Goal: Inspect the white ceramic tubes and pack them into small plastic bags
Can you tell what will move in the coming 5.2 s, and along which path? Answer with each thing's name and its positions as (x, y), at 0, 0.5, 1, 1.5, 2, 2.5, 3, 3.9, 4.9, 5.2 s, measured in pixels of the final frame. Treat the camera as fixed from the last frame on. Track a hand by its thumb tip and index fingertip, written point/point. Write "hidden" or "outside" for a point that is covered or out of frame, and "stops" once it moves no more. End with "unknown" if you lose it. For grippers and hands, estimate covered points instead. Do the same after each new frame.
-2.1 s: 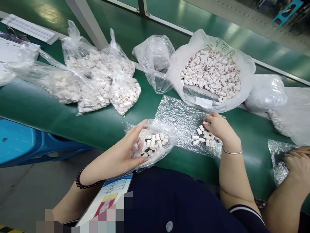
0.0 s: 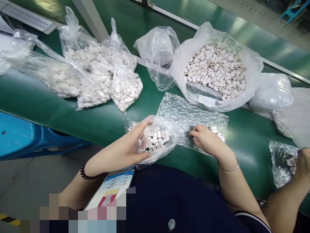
handful of white ceramic tubes: (216, 134) (216, 134) (216, 134) (216, 134) (216, 134) (216, 134) (216, 134) (216, 134) (216, 134) (206, 138)
right hand: (197, 139)/(191, 138) (189, 133)/(183, 136) (217, 129)/(211, 125) (205, 130)/(201, 126) (218, 133)/(212, 128) (220, 135)/(216, 132) (200, 140)/(195, 134) (173, 148)/(163, 138) (182, 144)/(176, 137) (198, 138)/(200, 129)

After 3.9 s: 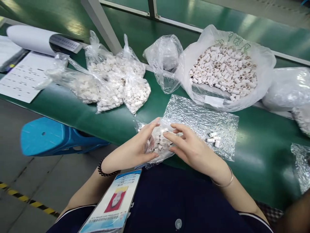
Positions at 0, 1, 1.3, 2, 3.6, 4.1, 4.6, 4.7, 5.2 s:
small clear plastic bag of tubes: (160, 141) (163, 140) (162, 139) (159, 139) (188, 216) (202, 178) (224, 175) (216, 157) (197, 135)
right hand: (178, 147)/(168, 137) (187, 143)/(181, 136) (205, 138)/(207, 129) (174, 147)/(174, 138) unknown

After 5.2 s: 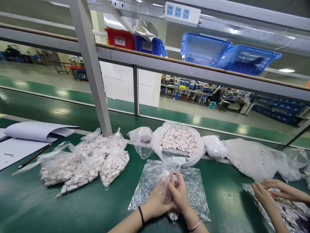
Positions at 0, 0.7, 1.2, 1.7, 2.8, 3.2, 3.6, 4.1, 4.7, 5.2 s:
small clear plastic bag of tubes: (170, 191) (171, 195) (170, 196) (169, 199) (167, 197) stops
left hand: (178, 211)/(177, 178) (162, 157)/(164, 163) (179, 189)/(175, 195) (172, 174)/(171, 185) (175, 184)/(178, 185) (175, 177)/(173, 186) (173, 172)/(175, 180) (175, 175)/(174, 176) (173, 174)/(170, 171) (172, 178)/(172, 172)
right hand: (170, 190)/(173, 171) (193, 161)/(186, 166) (177, 173)/(174, 177) (182, 174)/(175, 179) (172, 179)/(169, 179) (175, 178)/(169, 174) (176, 174)/(175, 176) (172, 183)/(169, 181) (172, 180)/(173, 176) (174, 179)/(175, 173)

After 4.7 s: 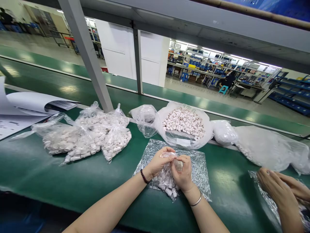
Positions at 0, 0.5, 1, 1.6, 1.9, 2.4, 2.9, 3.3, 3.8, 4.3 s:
small clear plastic bag of tubes: (168, 177) (168, 177) (168, 178) (169, 180) (170, 180) (171, 178) (175, 176) (177, 173) (172, 176) (169, 179)
left hand: (177, 157)/(174, 153) (175, 160)/(175, 154) (169, 158)/(173, 159) (170, 159)/(175, 161) (172, 160)/(175, 160) (174, 159)/(176, 162) (175, 167)/(181, 172) (176, 169)/(180, 173) (178, 166)/(182, 162) (178, 168)/(180, 155)
right hand: (175, 162)/(177, 159) (177, 161)/(178, 155) (175, 165)/(178, 158) (175, 158)/(173, 161) (178, 156)/(176, 161) (184, 152)/(184, 159) (193, 147)/(192, 155) (194, 147)/(194, 155) (174, 173)/(174, 167) (176, 164)/(176, 153)

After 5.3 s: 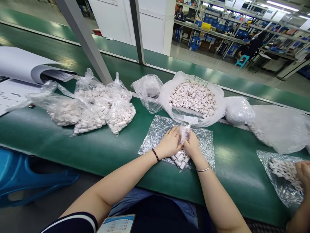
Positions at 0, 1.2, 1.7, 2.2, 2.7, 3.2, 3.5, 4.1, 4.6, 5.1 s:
small clear plastic bag of tubes: (181, 150) (181, 152) (178, 152) (181, 154) (182, 151) (182, 154) (183, 154) (182, 152) (182, 153) (189, 146)
left hand: (182, 142)/(183, 129) (185, 146)/(186, 130) (184, 147)/(187, 131) (189, 148)/(190, 144) (186, 147)/(188, 151) (188, 154)/(193, 152) (187, 150)/(193, 147) (187, 149)/(186, 131) (188, 153)/(186, 132) (191, 160)/(186, 127)
right hand: (182, 135)/(182, 129) (180, 138)/(190, 123) (176, 138)/(180, 126) (191, 133)/(187, 128) (194, 129)/(188, 131) (195, 148)/(188, 135) (179, 158)/(190, 129) (182, 135)/(181, 126) (183, 135)/(179, 130) (207, 136)/(199, 140)

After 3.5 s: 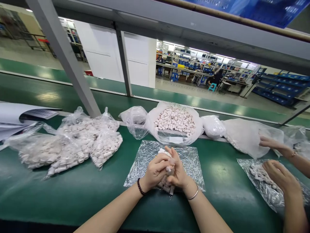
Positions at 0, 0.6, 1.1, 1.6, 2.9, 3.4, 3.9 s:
small clear plastic bag of tubes: (167, 173) (170, 174) (170, 175) (175, 165) (177, 159) (171, 177) (94, 142)
left hand: (170, 168)/(175, 165) (175, 169)/(172, 152) (176, 174)/(172, 152) (179, 180)/(171, 147) (184, 193)/(176, 152) unknown
right hand: (165, 180)/(171, 148) (167, 156)/(166, 147) (169, 156)/(165, 152) (188, 152)/(183, 157) unknown

